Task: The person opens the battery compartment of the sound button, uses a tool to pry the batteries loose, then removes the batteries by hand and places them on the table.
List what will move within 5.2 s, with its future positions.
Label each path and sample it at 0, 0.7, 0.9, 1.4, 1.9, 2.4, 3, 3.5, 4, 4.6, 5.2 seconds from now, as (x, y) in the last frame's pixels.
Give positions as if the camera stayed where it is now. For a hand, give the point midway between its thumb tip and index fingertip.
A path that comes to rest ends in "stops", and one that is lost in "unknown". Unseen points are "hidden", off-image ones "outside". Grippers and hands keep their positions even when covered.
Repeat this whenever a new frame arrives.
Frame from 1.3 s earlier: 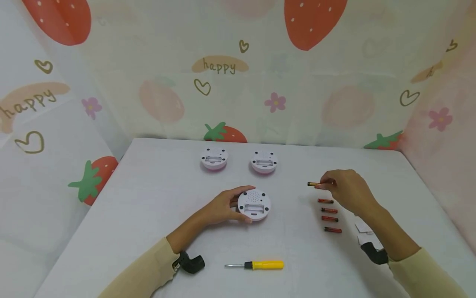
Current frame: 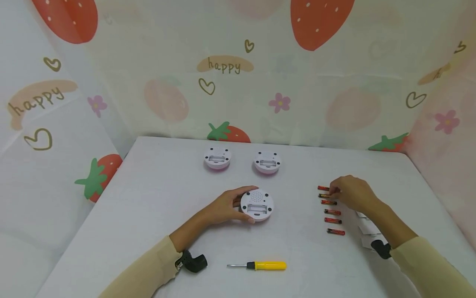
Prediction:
white and pink round sound button: (257, 205) (257, 205) (257, 205) (257, 205) (259, 205) (260, 204) (268, 195) (286, 175) (301, 158) (311, 162) hidden
right hand: (321, 194) (321, 194) (315, 195) (283, 202) (265, 205) (266, 203) (273, 196) (288, 177) (300, 161) (308, 162) unknown

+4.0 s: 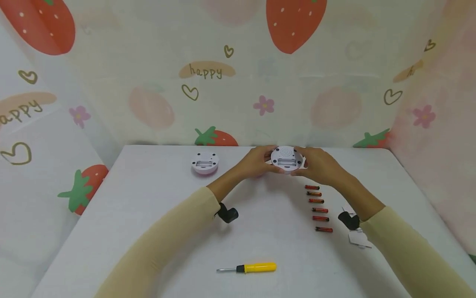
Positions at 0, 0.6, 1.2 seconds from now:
white and pink round sound button: (286, 159) (297, 162) hidden
left hand: (277, 159) (286, 164) unknown

